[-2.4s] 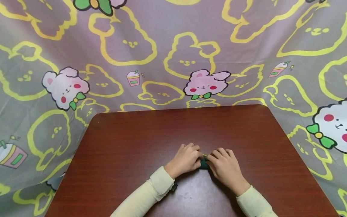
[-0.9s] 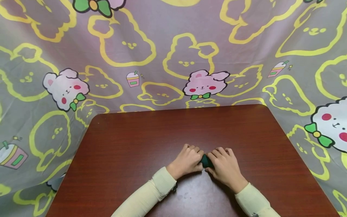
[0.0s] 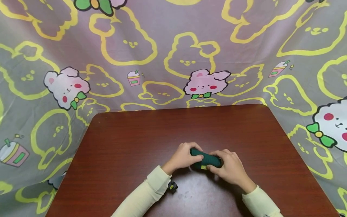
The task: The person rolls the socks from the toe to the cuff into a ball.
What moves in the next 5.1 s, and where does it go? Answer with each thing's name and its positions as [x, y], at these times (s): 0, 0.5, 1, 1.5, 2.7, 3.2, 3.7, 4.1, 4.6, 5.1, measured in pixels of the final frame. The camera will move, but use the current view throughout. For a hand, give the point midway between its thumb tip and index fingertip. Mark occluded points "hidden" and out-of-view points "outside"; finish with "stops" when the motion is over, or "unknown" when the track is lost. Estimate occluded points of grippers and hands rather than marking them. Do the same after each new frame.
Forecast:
dark green socks with yellow label: [207, 160] [205, 158] [206, 153] [204, 149] [205, 151] [206, 158] [204, 164] [201, 163] [200, 156] [199, 150]
left hand: [203, 155] [204, 152] [204, 151] [202, 148] [206, 151] [206, 159] [203, 169] [198, 166] [198, 153] [197, 147]
right hand: [208, 162] [209, 160] [211, 155] [209, 152] [214, 150] [212, 144] [205, 148] [203, 153] [205, 151] [210, 146]

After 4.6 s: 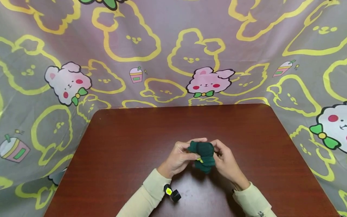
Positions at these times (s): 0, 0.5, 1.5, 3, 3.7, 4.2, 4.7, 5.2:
dark green socks with yellow label: [202, 156] [202, 150] [197, 142] [209, 142] [206, 148] [204, 152] [203, 155] [203, 157]
left hand: [201, 153] [199, 146] [193, 137] [203, 141] [200, 148] [199, 152] [198, 157] [198, 157]
right hand: [208, 151] [213, 145] [210, 162] [214, 144] [209, 148] [206, 151] [206, 153] [205, 154]

